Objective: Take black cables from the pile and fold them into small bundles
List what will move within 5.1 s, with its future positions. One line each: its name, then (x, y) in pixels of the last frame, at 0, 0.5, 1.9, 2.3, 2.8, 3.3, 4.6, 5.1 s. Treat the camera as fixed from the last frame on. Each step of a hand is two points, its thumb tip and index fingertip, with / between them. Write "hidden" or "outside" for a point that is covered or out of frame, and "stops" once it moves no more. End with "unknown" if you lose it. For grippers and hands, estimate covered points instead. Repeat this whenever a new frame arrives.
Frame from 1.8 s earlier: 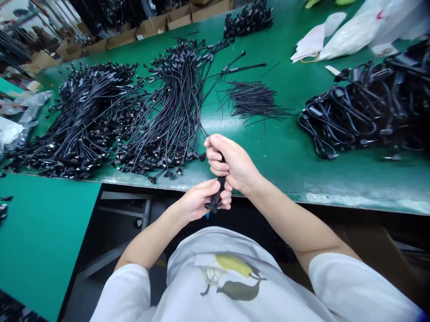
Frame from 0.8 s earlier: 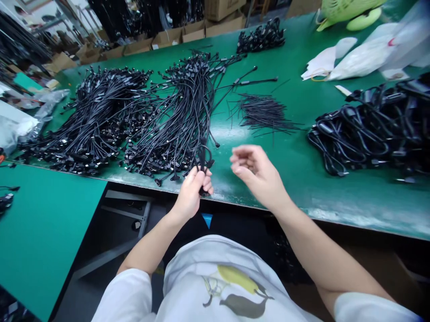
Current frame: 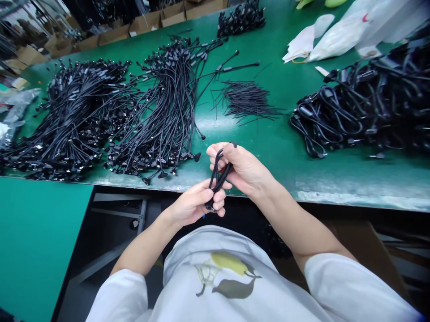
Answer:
black cable with connectors: (218, 179) (213, 173) (208, 155) (203, 157) (218, 170) (202, 215) (161, 211) (171, 211)
black twist tie: hidden hidden (259, 123) (275, 138) (272, 145) stops
left hand: (216, 189)/(228, 187) (213, 173)/(219, 185) (208, 158)/(207, 169) (203, 163)/(205, 173) (212, 178)/(220, 174) (184, 222)/(193, 199) (140, 218)/(146, 207) (151, 217)/(163, 222)
right hand: (224, 145)/(217, 157) (217, 136)/(213, 151) (256, 125)/(262, 127) (277, 137)/(276, 135) (222, 167)/(220, 168) (227, 242)/(214, 243) (209, 243)/(209, 246) (207, 215)/(205, 216)

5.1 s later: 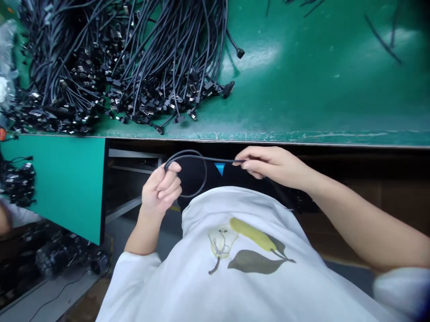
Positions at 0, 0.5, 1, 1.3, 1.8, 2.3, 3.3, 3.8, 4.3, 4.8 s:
black cable with connectors: (191, 161) (201, 167) (194, 167) (208, 185) (215, 178) (220, 183) (236, 191) (205, 164) (219, 189) (236, 146)
left hand: (168, 167)/(182, 172) (190, 179)/(206, 180) (187, 176)/(197, 165) (205, 196)/(214, 204) (204, 174)/(215, 193) (222, 189)/(218, 203) (236, 181)/(237, 191) (202, 163)/(212, 170) (224, 186)/(223, 198) (235, 149)/(233, 165)
right hand: (237, 166)/(233, 168) (238, 162)/(226, 162) (244, 194)/(252, 202) (218, 183)/(218, 175) (226, 156)/(224, 166) (223, 167)/(220, 175) (234, 138)/(226, 147) (213, 191)/(204, 181) (224, 189)/(223, 181) (332, 74)/(329, 75)

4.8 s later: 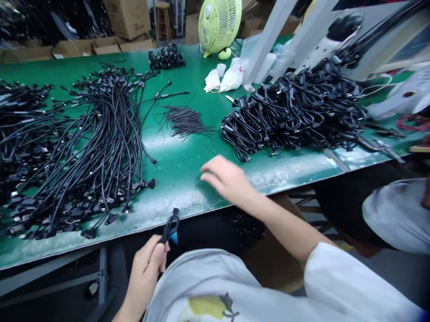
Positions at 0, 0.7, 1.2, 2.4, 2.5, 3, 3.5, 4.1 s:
black cable with connectors: (168, 233) (172, 219) (172, 234) (137, 240) (142, 248) (157, 283) (159, 247) (169, 199)
black twist tie: hidden (176, 225) (170, 252) (139, 253) (140, 263) (148, 285) (157, 242) (168, 207)
left hand: (166, 239)/(171, 251) (171, 230)/(177, 211) (166, 251)/(172, 227) (143, 260)/(133, 226) (124, 262)/(147, 227) (117, 245)/(161, 244) (161, 247)/(135, 212) (171, 206)/(174, 201)
right hand: (200, 179)/(201, 176) (180, 228)/(182, 223) (178, 250)/(176, 255) (142, 252)/(150, 258) (143, 258)/(151, 263) (161, 276)/(164, 281) (163, 233)/(171, 242) (181, 204)/(178, 183)

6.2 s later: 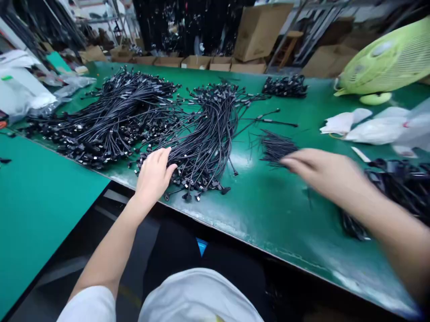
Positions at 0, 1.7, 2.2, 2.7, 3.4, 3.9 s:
black cable with connectors: hidden (201, 148) (227, 230) (191, 199) (219, 242) (232, 244)
left hand: (174, 167)/(172, 153) (127, 194)/(137, 205) (224, 268)/(237, 260) (137, 192)/(152, 180) (211, 255)/(219, 250) (215, 229)/(219, 255)

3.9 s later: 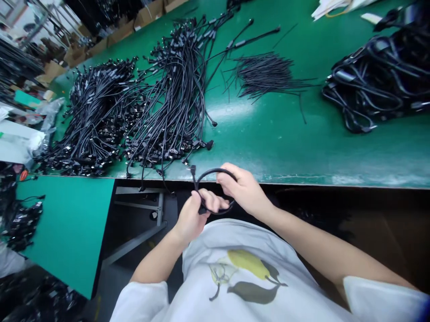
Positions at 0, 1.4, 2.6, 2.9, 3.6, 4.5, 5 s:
black cable with connectors: (214, 190) (225, 196) (192, 169) (201, 171) (232, 175) (231, 167) (221, 170)
black twist tie: hidden hidden hidden hidden hidden (237, 173) (216, 170)
left hand: (192, 182)/(206, 202) (227, 192)/(232, 204) (195, 164)/(200, 167) (210, 170)/(214, 175) (233, 180)/(235, 190) (229, 170)/(233, 158) (219, 176)/(226, 165)
right hand: (215, 174)/(220, 184) (213, 155)/(214, 165) (207, 182)/(203, 176) (212, 175)/(218, 160) (227, 163)/(231, 161) (241, 175)/(243, 175) (231, 179)/(225, 182)

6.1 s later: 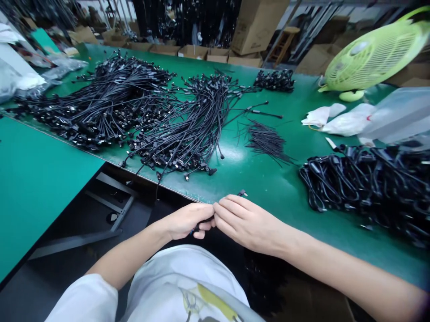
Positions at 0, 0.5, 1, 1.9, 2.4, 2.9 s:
black cable with connectors: (215, 215) (218, 211) (211, 216) (201, 214) (218, 186) (215, 201)
black twist tie: (214, 212) (211, 211) (210, 212) (202, 213) (220, 189) (216, 201)
left hand: (218, 208)/(214, 221) (223, 209)/(217, 216) (223, 214)/(213, 214) (208, 188)/(223, 194) (222, 208)/(217, 196) (218, 192)/(219, 195)
right hand: (220, 221)/(221, 221) (222, 221)/(218, 213) (223, 217)/(228, 215) (210, 211)/(211, 217) (226, 190)/(223, 199) (218, 201)/(222, 216)

